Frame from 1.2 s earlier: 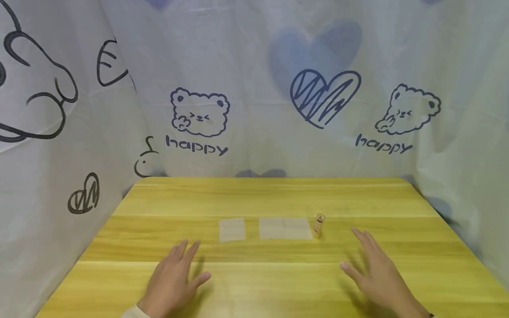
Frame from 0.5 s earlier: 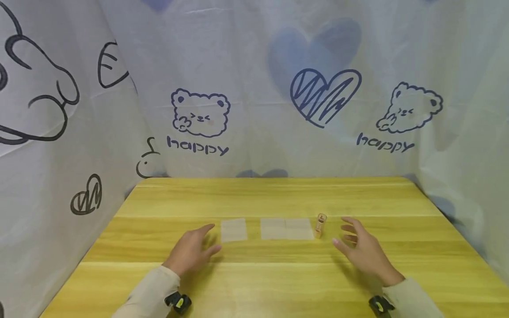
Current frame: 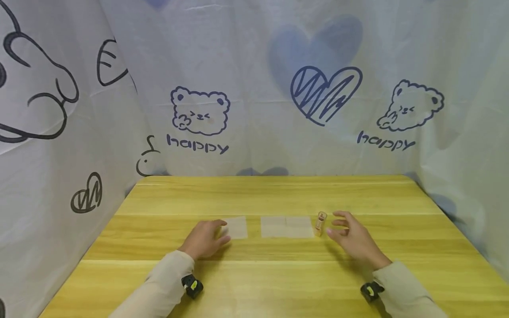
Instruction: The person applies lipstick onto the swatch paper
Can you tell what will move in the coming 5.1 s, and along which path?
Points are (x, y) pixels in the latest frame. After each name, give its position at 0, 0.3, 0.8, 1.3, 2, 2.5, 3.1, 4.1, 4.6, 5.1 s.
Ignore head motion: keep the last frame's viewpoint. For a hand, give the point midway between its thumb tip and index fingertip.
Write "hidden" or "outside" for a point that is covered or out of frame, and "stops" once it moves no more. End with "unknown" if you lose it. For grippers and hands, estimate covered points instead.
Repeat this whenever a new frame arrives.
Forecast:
red lipstick in silver tube: (319, 228) (319, 228) (319, 228) (319, 228) (318, 227) (316, 226) (309, 229) (297, 230) (291, 232) (286, 236)
clear lipstick cap: (321, 219) (321, 219) (321, 220) (321, 219) (320, 217) (317, 216) (307, 219) (290, 225) (282, 230) (276, 235)
left hand: (229, 227) (232, 226) (233, 230) (233, 232) (234, 233) (239, 228) (251, 227) (267, 225) (273, 226) (273, 233)
right hand: (323, 217) (319, 217) (315, 218) (312, 221) (312, 220) (310, 218) (301, 220) (289, 227) (287, 229) (283, 234)

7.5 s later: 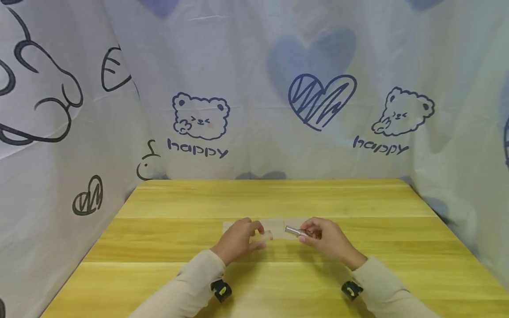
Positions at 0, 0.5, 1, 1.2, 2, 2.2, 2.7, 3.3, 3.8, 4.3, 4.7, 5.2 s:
red lipstick in silver tube: (298, 232) (299, 231) (299, 232) (299, 231) (298, 233) (298, 233) (289, 231) (284, 229) (281, 227) stops
clear lipstick cap: (264, 237) (260, 240) (261, 248) (261, 251) (260, 258) stops
left hand: (263, 236) (262, 241) (262, 249) (261, 252) (262, 257) (265, 251) (276, 226) (278, 222) (276, 220) (275, 216) stops
right hand: (296, 231) (296, 230) (295, 231) (295, 232) (295, 232) (294, 232) (287, 231) (279, 229) (278, 228) (279, 224) (280, 226) (282, 222)

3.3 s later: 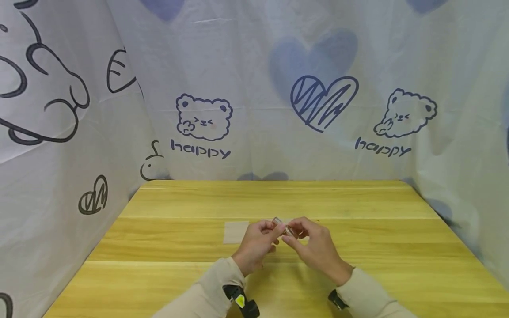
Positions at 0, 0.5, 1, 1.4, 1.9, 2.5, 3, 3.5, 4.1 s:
red lipstick in silver tube: (285, 229) (282, 227) (283, 225) (282, 224) (281, 224) (281, 223) (282, 225) (280, 221) (277, 217)
left hand: (280, 222) (278, 220) (277, 216) (274, 215) (276, 216) (276, 214) (277, 217) (257, 215) (234, 227)
right hand: (281, 229) (280, 228) (281, 224) (282, 226) (284, 222) (282, 224) (282, 224) (281, 220) (277, 217)

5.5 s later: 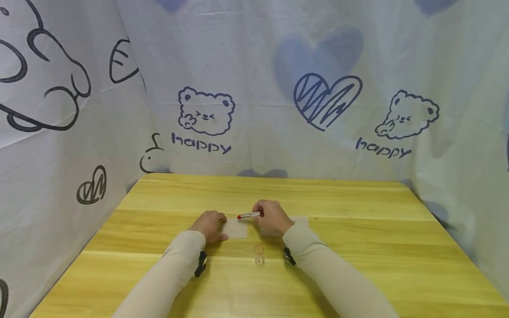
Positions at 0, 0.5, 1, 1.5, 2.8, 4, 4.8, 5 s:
red lipstick in silver tube: (251, 215) (246, 215) (245, 216) (244, 218) (242, 227) (254, 217) (280, 213) (284, 213)
left hand: (228, 226) (228, 226) (228, 226) (228, 226) (227, 226) (230, 223) (256, 220) (261, 221)
right hand: (251, 212) (245, 211) (243, 212) (242, 213) (241, 224) (253, 214) (278, 210) (281, 210)

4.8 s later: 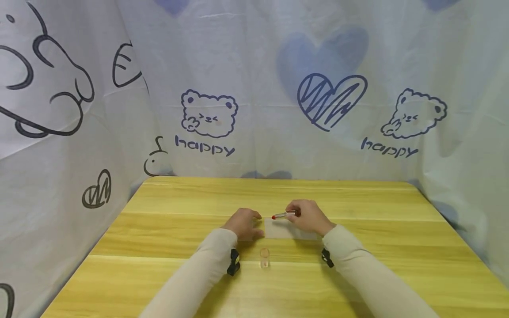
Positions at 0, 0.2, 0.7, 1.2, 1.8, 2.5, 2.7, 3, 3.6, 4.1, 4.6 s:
red lipstick in silver tube: (285, 215) (289, 215) (288, 217) (286, 218) (286, 222) (287, 228) (287, 229) (287, 229) (288, 224) (298, 216) (311, 214)
right hand: (282, 212) (286, 213) (284, 213) (283, 215) (283, 218) (285, 224) (286, 224) (285, 224) (288, 220) (296, 213) (307, 211)

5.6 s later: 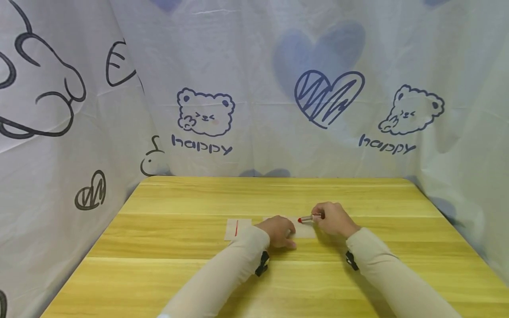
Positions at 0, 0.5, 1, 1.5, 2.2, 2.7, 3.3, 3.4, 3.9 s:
red lipstick in silver tube: (311, 218) (313, 224) (312, 230) (313, 222) (293, 229) (278, 244) (275, 246) stops
left hand: (292, 236) (291, 235) (291, 236) (286, 220) (269, 227) (272, 240) (271, 237) stops
right hand: (308, 214) (309, 221) (309, 225) (310, 218) (295, 223) (282, 234) (279, 240) (278, 240) (275, 242)

